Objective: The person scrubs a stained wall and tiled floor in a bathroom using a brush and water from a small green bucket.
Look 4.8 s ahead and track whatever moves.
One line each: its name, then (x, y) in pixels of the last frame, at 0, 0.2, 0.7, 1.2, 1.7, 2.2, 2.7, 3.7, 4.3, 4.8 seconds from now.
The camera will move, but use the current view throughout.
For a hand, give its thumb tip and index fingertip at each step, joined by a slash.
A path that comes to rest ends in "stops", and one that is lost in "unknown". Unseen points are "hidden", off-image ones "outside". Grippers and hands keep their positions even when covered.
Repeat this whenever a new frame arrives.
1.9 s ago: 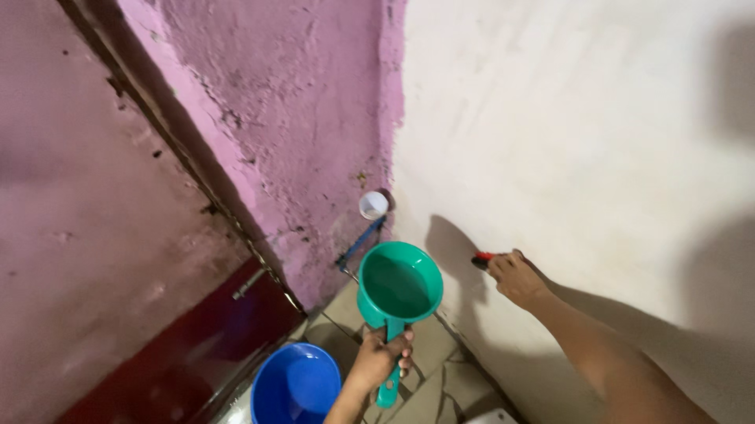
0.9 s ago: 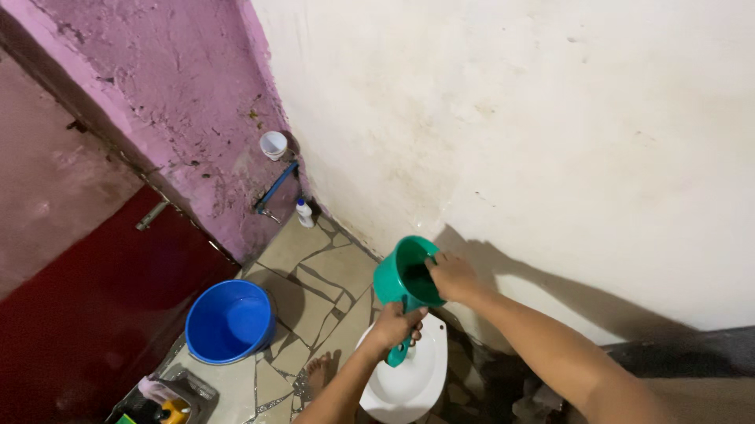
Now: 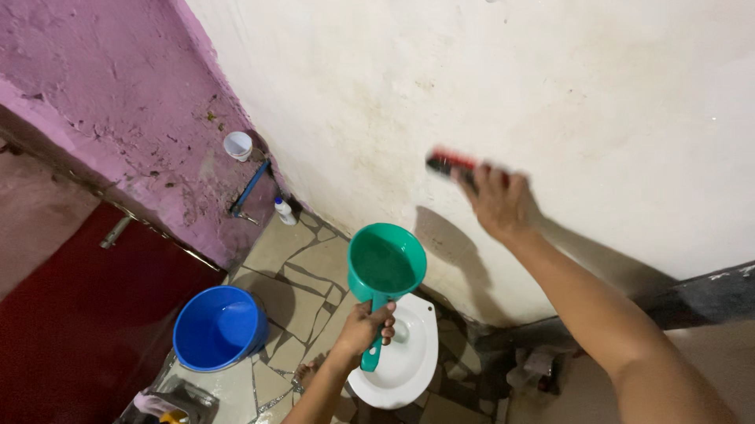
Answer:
green plastic water dipper: (386, 266) (378, 263) (385, 252) (425, 250) (473, 268) (468, 269) (471, 259) (490, 264) (506, 255) (487, 259)
black scrub brush with red bristles: (460, 168) (448, 175) (462, 189) (552, 172) (552, 189) (591, 222) (679, 216) (510, 259) outside outside
left hand: (394, 305)/(389, 311) (387, 300)/(385, 308) (391, 293)/(388, 300) (427, 294)/(423, 301) (465, 312)/(456, 321) (468, 335)/(460, 317) (472, 326)/(461, 311) (491, 317)/(480, 318) (503, 307)/(488, 314) (484, 303)/(470, 313)
right hand: (480, 197)/(458, 177) (471, 184)/(451, 165) (485, 201)/(464, 182) (556, 195)/(565, 174) (568, 216)/(551, 192) (570, 232)/(594, 215) (627, 208)/(701, 230) (523, 271)/(512, 239) outside outside

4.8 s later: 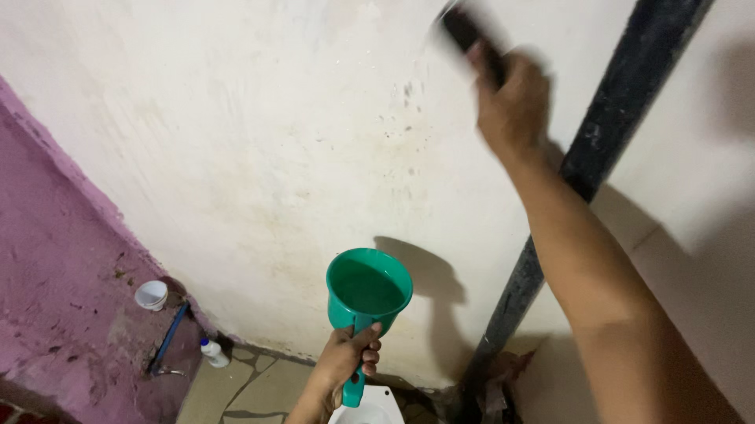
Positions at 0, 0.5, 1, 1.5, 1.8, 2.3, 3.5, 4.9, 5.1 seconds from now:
green plastic water dipper: (368, 290) (358, 284) (343, 285) (326, 309) (321, 321) (309, 317) (273, 342) (283, 355) (275, 356)
black scrub brush with red bristles: (475, 45) (460, 33) (393, 206) (386, 229) (342, 317) (362, 171) (326, 239) hidden (285, 267)
left hand: (376, 325)/(369, 338) (368, 322)/(362, 337) (348, 323)/(344, 343) (336, 348)/(332, 360) (342, 357)/(337, 365) (325, 349)/(321, 364) (282, 372)/(278, 388) (293, 367)/(294, 370) (287, 367)/(287, 372)
right hand: (483, 76)/(498, 89) (467, 68)/(495, 46) (414, 211)/(387, 218) (403, 242)/(380, 236) (364, 324)/(342, 322) (377, 198)/(363, 177) (339, 236)/(321, 229) (310, 240)/(318, 237) (294, 276)/(289, 265)

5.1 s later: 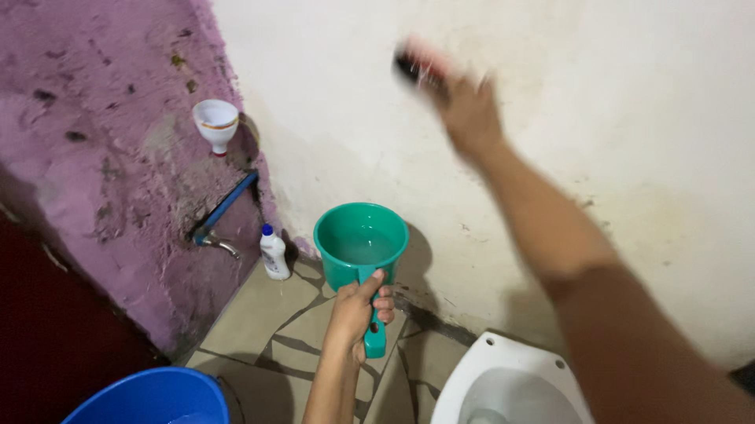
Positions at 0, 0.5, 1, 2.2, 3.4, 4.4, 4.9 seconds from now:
green plastic water dipper: (361, 247) (335, 243) (358, 252) (415, 243) (432, 245) stops
black scrub brush with red bristles: (425, 73) (420, 4) (382, 235) outside outside (600, 219) (594, 213)
left hand: (381, 273)/(380, 283) (358, 268)/(356, 276) (382, 279)/(378, 290) (428, 272)/(425, 277) (436, 275)/(437, 279) (444, 277)/(446, 282) (441, 278)/(442, 284)
right hand: (437, 95)/(432, 73) (434, 46)/(421, 22) (400, 235)/(378, 226) outside outside (635, 208)/(621, 206) (613, 230)/(612, 217)

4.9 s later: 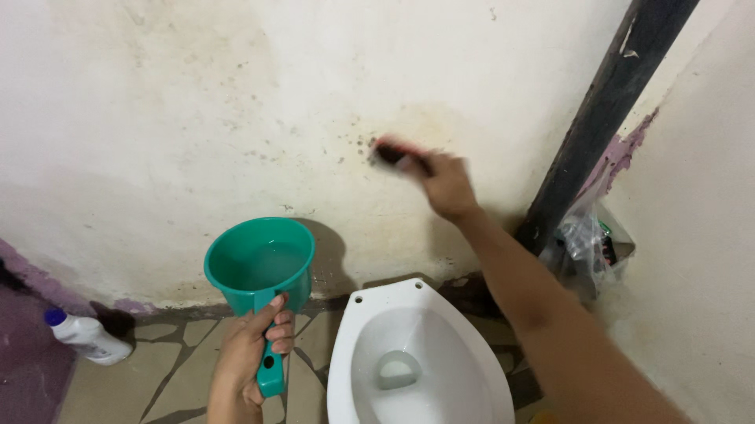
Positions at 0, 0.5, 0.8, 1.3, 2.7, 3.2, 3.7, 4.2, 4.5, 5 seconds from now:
green plastic water dipper: (261, 266) (275, 261) (310, 266) (299, 271) (270, 278) (270, 285) (273, 287) (286, 291) (287, 286) (298, 275)
black scrub brush with red bristles: (403, 158) (391, 177) (328, 254) (457, 92) (461, 112) (391, 79) (391, 68) (305, 248) (304, 274) (409, 89)
left hand: (280, 298)/(286, 302) (297, 296)/(299, 300) (332, 308)/(333, 313) (321, 303)/(320, 310) (291, 309)/(293, 314) (291, 316)/(292, 322) (296, 317)/(295, 324) (313, 319)/(310, 330) (318, 315)/(317, 325) (318, 306)/(318, 313)
right hand: (424, 168)/(419, 156) (411, 196)/(391, 174) (356, 261)/(323, 250) (430, 132)/(441, 108) (430, 133)/(439, 125) (376, 106)/(389, 96) (372, 87)/(383, 84) (328, 248)/(300, 233) (322, 262)/(303, 262) (432, 115)/(421, 119)

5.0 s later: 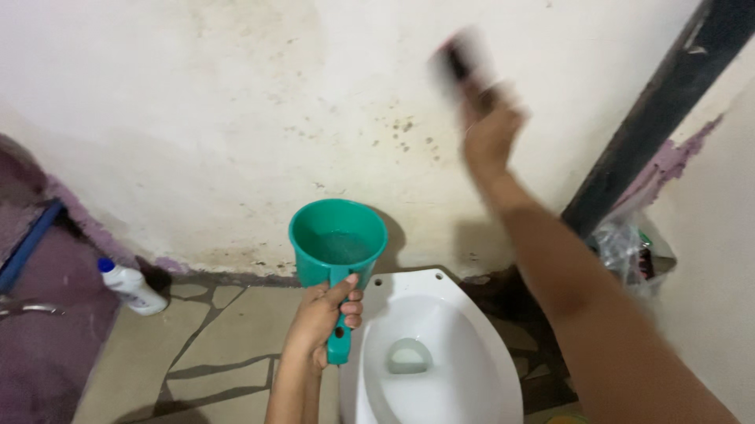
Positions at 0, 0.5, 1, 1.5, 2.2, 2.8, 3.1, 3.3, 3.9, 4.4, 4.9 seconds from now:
green plastic water dipper: (337, 245) (341, 247) (350, 248) (352, 249) (367, 242) (399, 242) (393, 241) (389, 241) (367, 245) (366, 266) (371, 281)
black scrub brush with red bristles: (464, 73) (603, 48) (571, 13) (624, 22) (593, 149) (554, 188) (573, 155) (562, 183) (482, 152) (446, 205) (371, 280)
left hand: (354, 276)/(353, 284) (351, 279)/(356, 284) (357, 278)/(363, 283) (352, 280)/(362, 284) (369, 277)/(377, 284) (392, 281)/(401, 286) (388, 278)/(397, 285) (384, 280)/(393, 285) (364, 283)/(372, 286) (365, 300)/(367, 305) (370, 316)/(369, 323)
right hand: (484, 101)/(472, 105) (540, 74)/(566, 58) (542, 53)/(570, 35) (578, 56)/(629, 31) (560, 164)/(603, 150) (531, 191)/(570, 177) (539, 174)/(586, 159) (537, 186)/(578, 170) (483, 166)/(495, 152) (464, 213)/(440, 205) (392, 277)/(367, 274)

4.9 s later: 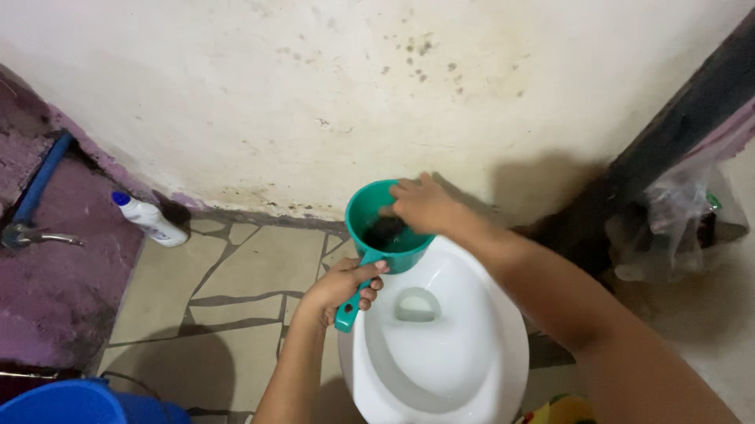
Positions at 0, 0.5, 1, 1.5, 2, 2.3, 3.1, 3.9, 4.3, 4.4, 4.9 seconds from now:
green plastic water dipper: (387, 230) (386, 229) (379, 228) (376, 233) (377, 241) (379, 239) (378, 237) (371, 233) (376, 224) (380, 224) (389, 218)
black scrub brush with red bristles: (389, 228) (432, 31) (390, 79) (366, 90) (343, 91) (360, 173) (398, 179) (445, 98) (451, 120) (471, 97) (535, 112)
left hand: (384, 265)/(383, 273) (376, 265)/(370, 280) (366, 259)/(352, 258) (359, 275)/(351, 271) (352, 292)/(345, 285) (350, 291)/(346, 284) (348, 291)/(345, 282) (352, 284)/(343, 270) (362, 276)/(354, 271) (366, 277)/(356, 269) (379, 270)/(366, 269)
right hand: (411, 226)/(385, 222) (445, 90)/(427, 57) (406, 111)/(413, 104) (398, 124)/(376, 108) (378, 124)/(351, 105) (382, 176)/(353, 173) (418, 177)/(388, 170) (480, 132)/(445, 117) (483, 146)/(447, 136) (497, 133)/(467, 115) (520, 148)/(540, 120)

